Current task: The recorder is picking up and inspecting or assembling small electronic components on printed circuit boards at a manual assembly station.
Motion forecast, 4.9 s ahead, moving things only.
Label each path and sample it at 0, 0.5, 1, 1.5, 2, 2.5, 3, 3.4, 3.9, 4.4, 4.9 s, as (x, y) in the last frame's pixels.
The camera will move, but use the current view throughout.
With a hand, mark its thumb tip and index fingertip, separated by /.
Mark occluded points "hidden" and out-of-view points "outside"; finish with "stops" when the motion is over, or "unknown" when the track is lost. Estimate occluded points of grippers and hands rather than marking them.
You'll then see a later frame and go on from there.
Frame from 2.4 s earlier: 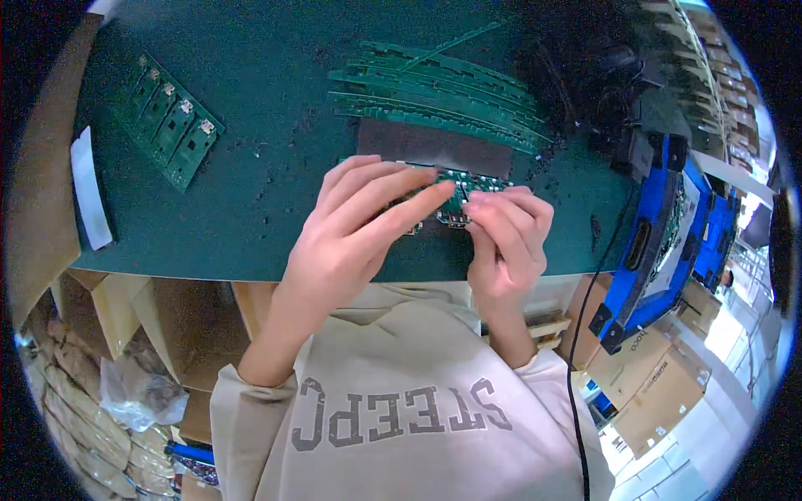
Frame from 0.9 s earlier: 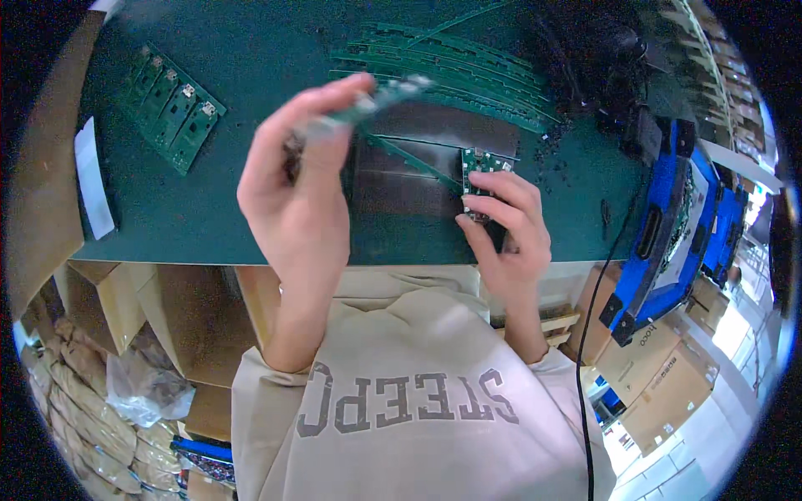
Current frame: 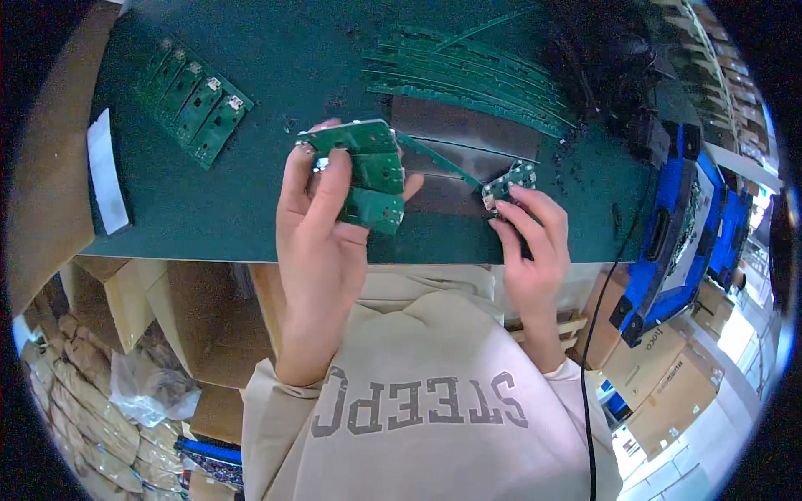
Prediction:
green circuit board panel: (361, 173) (396, 160) (464, 166) (529, 183) (655, 242) (729, 267) hidden hidden hidden hidden hidden
green circuit board panel: (193, 103) (193, 103) (193, 103) (193, 103) (193, 103) (193, 103) (188, 91) (200, 71) (484, 141) (505, 160) (475, 180)
thin green PCB edge strip: (441, 160) (441, 160) (456, 159) (469, 157) (478, 157) hidden hidden hidden hidden hidden hidden
left hand: (327, 157)/(338, 119) (363, 148)/(368, 119) (470, 170)/(456, 122) (551, 216)/(537, 128) (425, 160)/(440, 140) (435, 96)/(447, 78) (210, 130)/(165, 130) (209, 110)/(177, 108) (358, 153)/(370, 114) (426, 163)/(466, 146) (438, 208)/(464, 183)
right hand: (494, 220)/(502, 197) (578, 160)/(586, 139) (525, 135)/(478, 105) (562, 157)/(522, 124) (678, 222)/(673, 194) (729, 241)/(724, 241) (486, 175)/(479, 153) (437, 207)/(425, 187) (593, 153)/(611, 126) (561, 189)/(562, 168) (530, 213)/(536, 197)

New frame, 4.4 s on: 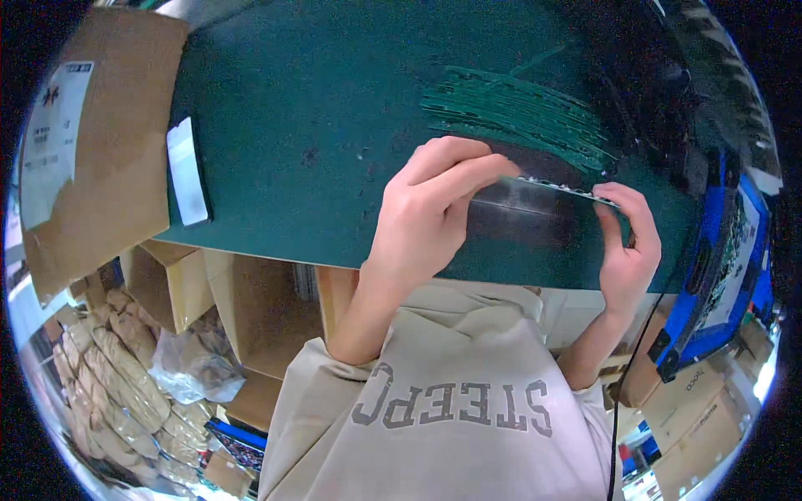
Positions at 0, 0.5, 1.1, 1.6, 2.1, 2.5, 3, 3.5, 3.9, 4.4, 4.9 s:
green circuit board panel: (539, 184) (512, 201) (510, 215) (506, 216) (502, 217) (508, 218) (509, 215) (511, 212) (517, 205) (521, 141) (513, 184)
left hand: (471, 185)/(503, 171) (480, 224)/(500, 203) (466, 248)/(487, 228) (440, 230)/(454, 214) (438, 220)/(445, 211) (474, 229)/(492, 212) (511, 228)/(529, 212) (512, 217)/(529, 206) (403, 144)/(400, 108) (461, 141)/(467, 110) (443, 190)/(450, 166)
right hand: (595, 212)/(595, 192) (564, 233)/(567, 218) (547, 251)/(551, 240) (560, 242)/(565, 229) (541, 237)/(542, 226) (534, 233)/(535, 222) (557, 229)/(560, 215) (562, 215)/(569, 189) (571, 209)/(585, 187) (586, 167)/(595, 148) (579, 204)/(581, 185)

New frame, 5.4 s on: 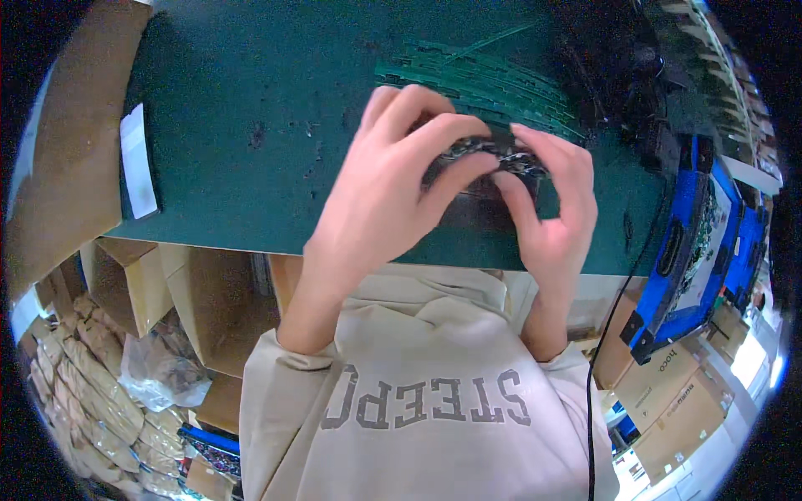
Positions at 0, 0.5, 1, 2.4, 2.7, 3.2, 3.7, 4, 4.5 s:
green circuit board panel: (482, 157) (482, 141) (491, 125) (400, 184) (409, 194) (431, 194) (674, 230) hidden hidden
left hand: (456, 153)/(472, 131) (465, 121)/(466, 119) (459, 97)/(458, 90) (338, 114)/(393, 114) (353, 152)/(412, 93) (440, 135)/(452, 97) (406, 177)/(427, 153) (410, 169)/(424, 160) (381, 158)/(395, 146)
right hand: (512, 168)/(517, 146) (497, 133)/(502, 123) (511, 110)/(518, 103) (404, 155)/(404, 144) (406, 170)/(394, 127) (419, 144)/(390, 125) (682, 220)/(687, 211) (716, 247)/(718, 240) (531, 198)/(535, 179)

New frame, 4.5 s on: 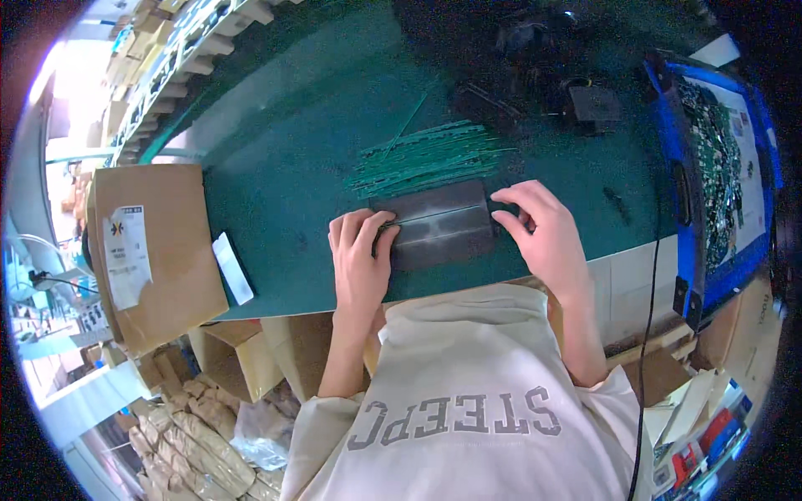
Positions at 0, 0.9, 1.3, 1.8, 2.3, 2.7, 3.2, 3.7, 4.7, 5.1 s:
thin green PCB edge strip: (412, 115) (412, 115) (418, 126) (431, 165) hidden hidden hidden hidden hidden hidden
left hand: (385, 231)/(389, 221) (398, 146)/(390, 124) (389, 159)/(393, 145) (391, 173)/(394, 159) (410, 184)/(401, 153) (419, 185)/(407, 151) (412, 185)/(406, 157) (403, 179)/(395, 149) (402, 184)/(408, 150) (402, 183)/(403, 156)
right hand: (501, 219)/(497, 202) (495, 191)/(494, 177) (503, 184)/(499, 170) (497, 189)/(494, 175) (498, 185)/(498, 168) (495, 174)/(495, 160) (498, 170)/(497, 159) (474, 160)/(462, 135) (473, 165)/(443, 143) (468, 162)/(438, 138)

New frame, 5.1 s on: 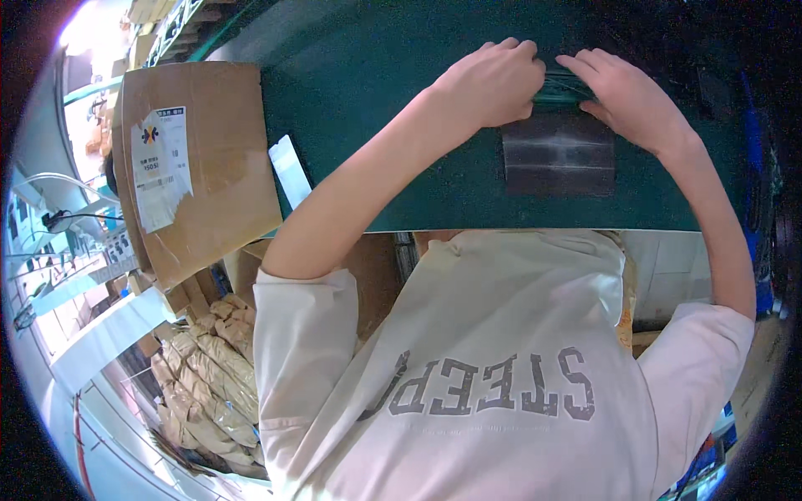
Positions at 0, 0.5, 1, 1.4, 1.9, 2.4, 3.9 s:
bundle of green PCB edge strips: (558, 88) (555, 79) (555, 78) (548, 66) (535, 33) hidden hidden
left hand: (519, 103)/(524, 74) (517, 89)/(525, 66) (520, 71)/(522, 68) (510, 73)/(515, 58) (504, 48)/(500, 31) (522, 41)/(519, 26) outside
right hand: (592, 99)/(570, 67) (583, 87)/(565, 61) (594, 96)/(575, 71) (571, 75)/(568, 65) (544, 55)/(556, 53) (499, 45)/(490, 33) (498, 30)/(484, 18)

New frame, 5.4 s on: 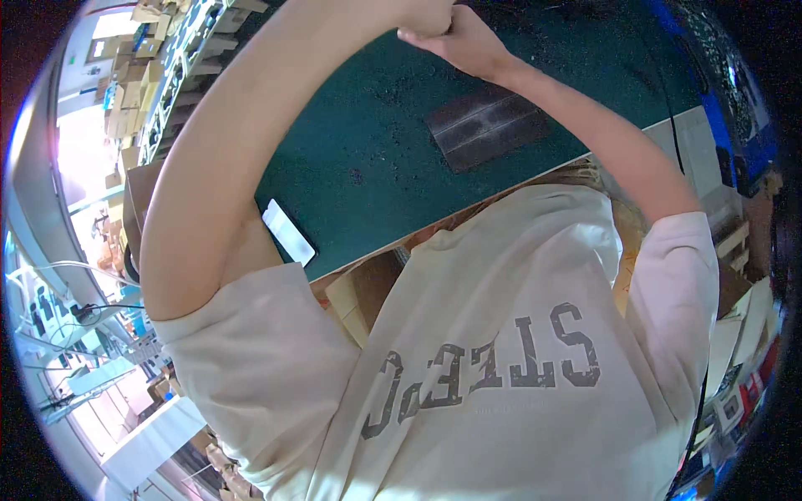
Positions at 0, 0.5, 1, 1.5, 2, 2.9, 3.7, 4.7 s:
bundle of green PCB edge strips: hidden (493, 7) outside (638, 260) (641, 370) hidden hidden hidden
left hand: (433, 35)/(418, 18) outside (522, 161)/(536, 154) (564, 225)/(576, 223) (565, 210)/(573, 208) (517, 251)/(508, 245) (514, 192)/(496, 200) (573, 227)/(567, 221)
right hand: (391, 31)/(395, 25) outside/(465, 7) outside (631, 275)/(638, 282) (642, 376)/(644, 385) (611, 212)/(610, 204) (594, 152)/(597, 144) (597, 166)/(600, 163)

